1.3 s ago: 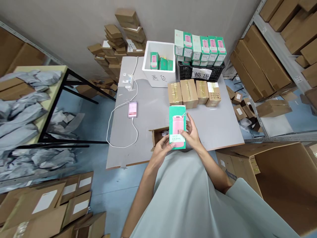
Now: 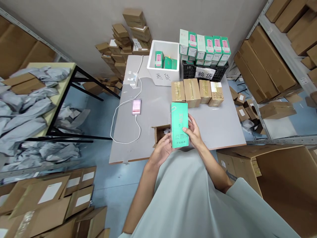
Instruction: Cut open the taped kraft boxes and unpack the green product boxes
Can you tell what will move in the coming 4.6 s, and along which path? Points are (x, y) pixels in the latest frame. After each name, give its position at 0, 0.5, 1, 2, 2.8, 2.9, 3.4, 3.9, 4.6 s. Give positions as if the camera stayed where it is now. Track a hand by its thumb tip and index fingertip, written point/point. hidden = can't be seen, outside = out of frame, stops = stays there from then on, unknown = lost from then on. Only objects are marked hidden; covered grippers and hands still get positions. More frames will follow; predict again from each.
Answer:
green product box with pink bottle picture: (179, 125) (175, 123) (178, 120) (181, 124) (165, 129) (163, 131) (166, 111) (158, 87) (153, 53)
left hand: (170, 138)/(176, 134) (175, 135)/(174, 132) (178, 138)/(168, 132) (178, 137)/(175, 134) (157, 122)/(161, 123) (154, 122)/(158, 122) (146, 110)/(149, 113) (145, 88)/(147, 91) (138, 45)/(137, 49)
right hand: (182, 127)/(185, 112) (185, 124)/(186, 113) (176, 125)/(186, 116) (180, 125)/(189, 113) (165, 141)/(164, 136) (161, 142)/(163, 137) (169, 98)/(176, 96) (153, 85)/(159, 84) (149, 51)/(151, 52)

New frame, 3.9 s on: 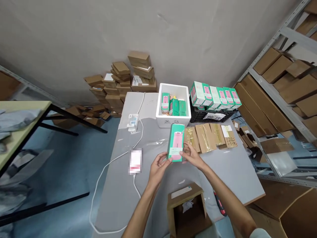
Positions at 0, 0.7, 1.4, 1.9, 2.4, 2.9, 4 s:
green product box with pink bottle picture: (177, 142) (167, 100) (167, 98) (167, 98) (167, 98) hidden hidden
open kraft box: (188, 210) (188, 210) (188, 210) (190, 204) outside outside hidden
crumpled packing paper: (187, 206) (187, 206) (187, 206) (192, 200) outside outside hidden
left hand: (172, 157)/(168, 154) (161, 103)/(158, 106) (167, 213)/(167, 215) (174, 214)/(176, 211) outside unknown
right hand: (180, 151)/(181, 141) (167, 103)/(168, 104) (212, 190)/(207, 188) (206, 199)/(201, 193) outside outside outside

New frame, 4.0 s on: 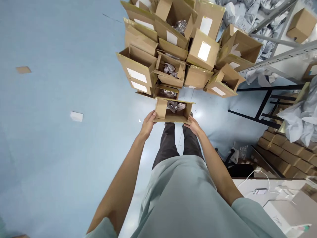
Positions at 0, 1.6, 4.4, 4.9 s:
open kraft box: (173, 110) (163, 91) stops
crumpled packing paper: (175, 106) hidden (156, 113) (161, 116)
left hand: (156, 112)/(157, 111) (149, 118)/(147, 115) (157, 107)/(158, 111) (162, 111)/(162, 113)
right hand: (187, 117)/(185, 113) (168, 118)/(174, 116) (156, 115)/(155, 112) (160, 117)/(160, 115)

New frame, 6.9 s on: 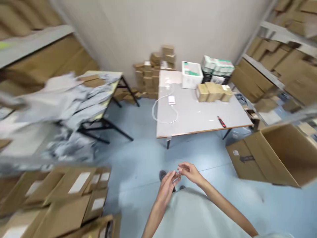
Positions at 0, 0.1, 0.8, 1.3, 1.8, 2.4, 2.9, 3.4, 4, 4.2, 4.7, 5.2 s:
taped kraft box with white label and handwriting: (226, 93) (226, 93) (226, 93) (226, 93) (224, 90) (222, 102) (204, 112) (203, 116) (202, 113) (202, 114) (203, 111) (206, 112)
left hand: (175, 173)/(174, 176) (184, 158)/(183, 162) (224, 101)/(220, 106) (228, 90)/(223, 96) (228, 91)/(225, 97) (206, 99)/(204, 101) (196, 116)/(194, 115) (199, 123)/(194, 119) (198, 120)/(195, 119) (200, 121)/(195, 121) (199, 118)/(197, 118) (198, 114)/(196, 115)
right hand: (178, 172)/(177, 168) (191, 158)/(189, 155) (229, 107)/(228, 108) (225, 92)/(229, 91) (221, 95)/(224, 93) (226, 109)/(228, 104) (213, 117)/(208, 111) (209, 119)/(209, 115) (211, 114)/(208, 114) (211, 116)/(209, 115) (212, 114)/(210, 114) (213, 110)/(213, 115)

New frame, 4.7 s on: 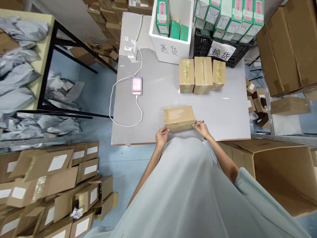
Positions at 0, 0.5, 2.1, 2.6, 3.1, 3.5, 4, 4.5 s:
taped kraft box with white label and handwriting: (179, 118) (182, 122) (180, 121) (181, 122) (179, 124) (179, 125) (181, 125) (187, 124)
left hand: (169, 129)/(168, 127) (168, 123)/(168, 122) (168, 132)/(167, 128) (166, 123)/(165, 122) (163, 125)/(164, 125) (170, 134)/(165, 126) (170, 129)/(168, 125) (174, 123)/(174, 125)
right hand: (192, 125)/(191, 122) (194, 120)/(194, 126) (194, 132)/(191, 128) (195, 120)/(194, 124) unknown

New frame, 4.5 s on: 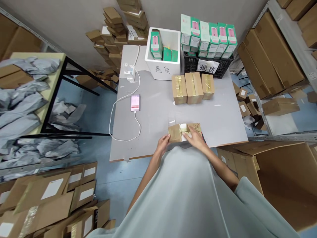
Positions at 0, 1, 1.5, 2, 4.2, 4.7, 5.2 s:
taped kraft box with white label and handwriting: (184, 132) (179, 133) (184, 133) (168, 136) (182, 135) (175, 138) (173, 139)
left hand: (171, 133)/(172, 135) (161, 134)/(162, 136) (174, 135)/(173, 135) (155, 141)/(156, 139) (171, 137)/(170, 136) (165, 138)/(162, 137) (171, 101)/(163, 96)
right hand: (184, 133)/(186, 126) (190, 129)/(188, 129) (196, 130)/(196, 125) (180, 133)/(178, 129) (193, 131)/(195, 126) (188, 129)/(187, 127) (200, 92)/(214, 95)

